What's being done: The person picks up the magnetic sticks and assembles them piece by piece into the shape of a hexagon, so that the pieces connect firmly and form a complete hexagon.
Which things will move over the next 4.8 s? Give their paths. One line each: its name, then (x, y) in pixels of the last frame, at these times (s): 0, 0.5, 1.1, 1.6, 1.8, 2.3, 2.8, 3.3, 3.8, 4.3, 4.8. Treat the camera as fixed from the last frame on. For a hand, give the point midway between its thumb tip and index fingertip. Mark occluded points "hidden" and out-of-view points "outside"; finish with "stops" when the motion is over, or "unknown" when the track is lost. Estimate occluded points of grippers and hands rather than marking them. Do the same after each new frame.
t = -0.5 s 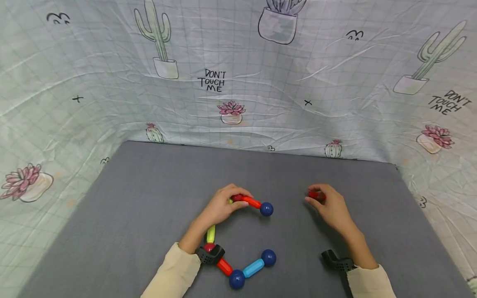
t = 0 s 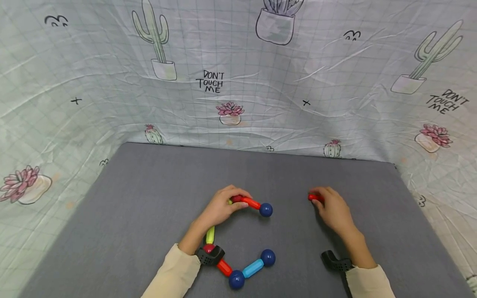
red magnetic stick: (315, 198) (314, 201) (305, 198) (284, 225) (278, 229) (272, 232) (270, 232) (268, 239) (268, 239) (276, 229) (283, 220)
multicolored magnetic stick-and-ball assembly: (239, 238) (239, 238) (239, 237) (239, 238) (239, 238) (239, 239) (239, 239) (239, 242) (240, 241) (249, 236) (258, 235)
right hand: (311, 197) (311, 201) (301, 200) (280, 221) (274, 224) (270, 223) (271, 224) (271, 229) (272, 229) (278, 221) (282, 215)

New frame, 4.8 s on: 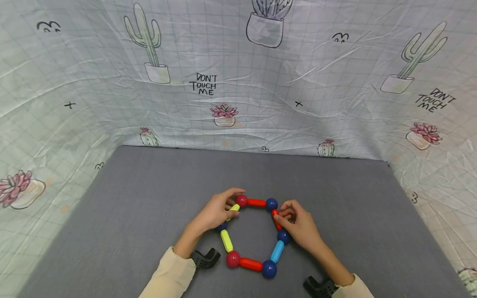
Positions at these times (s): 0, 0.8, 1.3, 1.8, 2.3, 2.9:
left hand: (240, 204) (232, 216) stops
right hand: (277, 214) (277, 225) (282, 224) stops

